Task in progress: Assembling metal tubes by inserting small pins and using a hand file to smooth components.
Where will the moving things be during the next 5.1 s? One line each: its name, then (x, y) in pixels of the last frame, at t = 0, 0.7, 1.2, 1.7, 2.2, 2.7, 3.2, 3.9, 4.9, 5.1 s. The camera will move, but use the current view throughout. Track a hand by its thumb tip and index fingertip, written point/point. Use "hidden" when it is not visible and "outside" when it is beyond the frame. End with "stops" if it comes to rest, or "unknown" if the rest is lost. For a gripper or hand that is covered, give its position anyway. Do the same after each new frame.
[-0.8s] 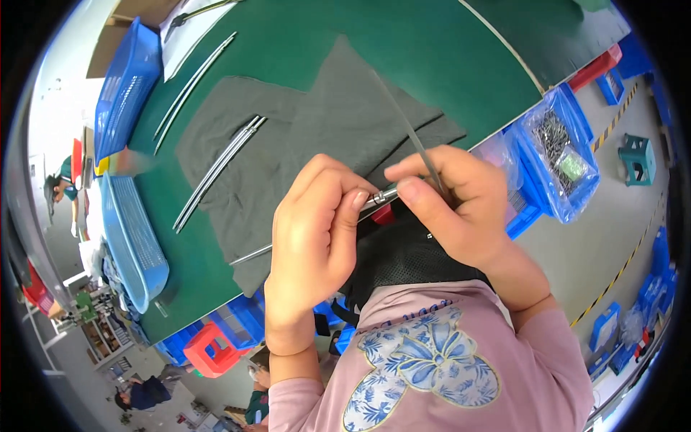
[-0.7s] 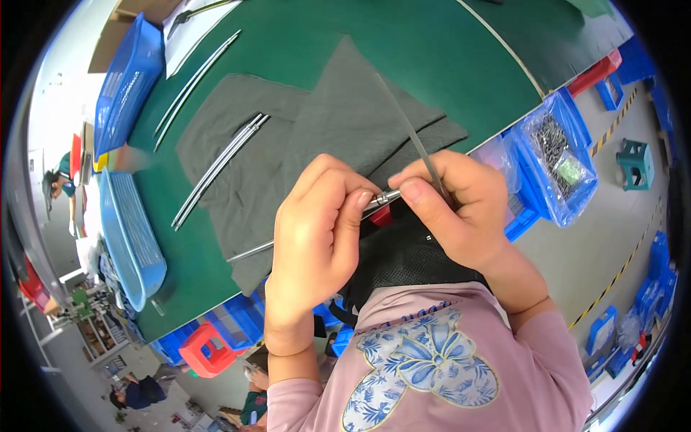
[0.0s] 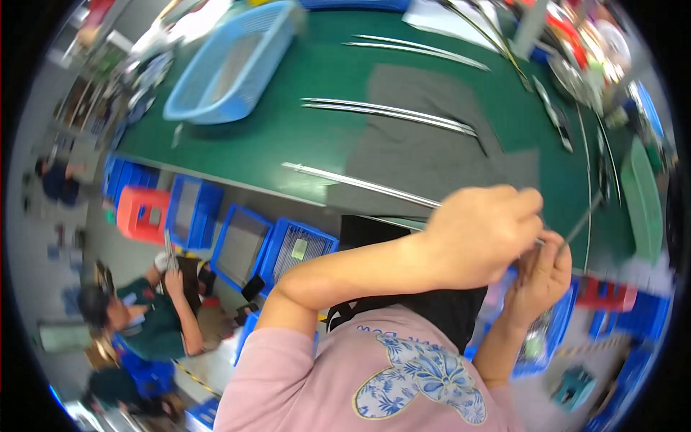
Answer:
long steel tube: (405, 195) (366, 170) (421, 214) (503, 209) (548, 218) (578, 248) (523, 239) (535, 244) (534, 230) (547, 237)
flat hand file: (580, 224) (494, 185) (512, 277) (581, 298) (573, 310) (575, 336) (557, 330) (556, 336) (563, 330) (566, 334)
grey cloth: (421, 151) (421, 151) (421, 151) (402, 156) (408, 139) (430, 180) (442, 195) (448, 195) (439, 129) (437, 128)
left hand: (516, 247)/(510, 236) (197, 140)/(217, 116) (320, 109)/(341, 112) (499, 200)/(503, 184) (478, 77)/(472, 79) (498, 288)/(507, 285) (475, 200)/(490, 203) (515, 180)/(521, 178) (485, 223)/(496, 225) (482, 228)/(496, 230)
right hand: (547, 242)/(534, 232) (489, 210)/(466, 202) (490, 289)/(474, 291) (563, 306)/(553, 307) (569, 317)/(562, 316) (570, 345)/(564, 340) (548, 335)/(539, 333) (545, 343)/(538, 340) (550, 338)/(541, 334) (552, 340)/(542, 335)

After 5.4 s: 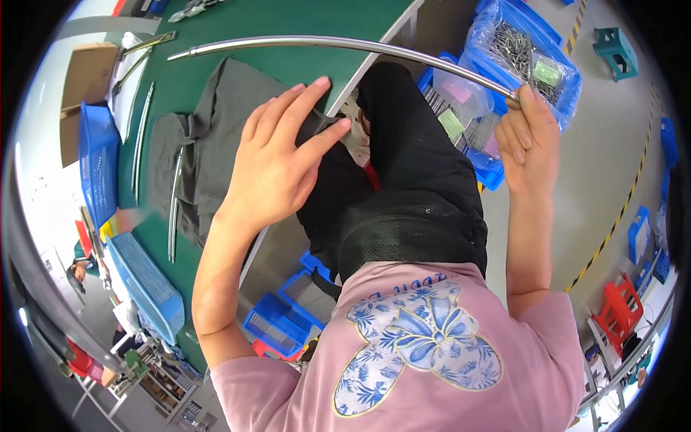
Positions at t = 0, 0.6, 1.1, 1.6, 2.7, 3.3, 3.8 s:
long steel tube: (345, 43) (389, 32) (362, 31) (305, 82) (302, 174) (282, 192) (279, 195)
flat hand file: (531, 67) (564, 79) (549, 65) (496, 56) (358, 124) (343, 147) (334, 139)
grey cloth: (216, 146) (229, 152) (226, 152) (245, 151) stops
left hand: (308, 158)/(343, 121) (392, 100)/(384, 79) (318, 157)/(319, 122) (245, 213)/(231, 195) (317, 167)/(307, 159) (323, 159)/(313, 152) (322, 157)/(313, 153)
right hand: (527, 86)/(510, 100) (558, 99)/(541, 109) (548, 89)/(532, 100) (492, 77)/(481, 96) (381, 157)/(377, 166) (366, 180)/(367, 193) (357, 173)/(361, 185)

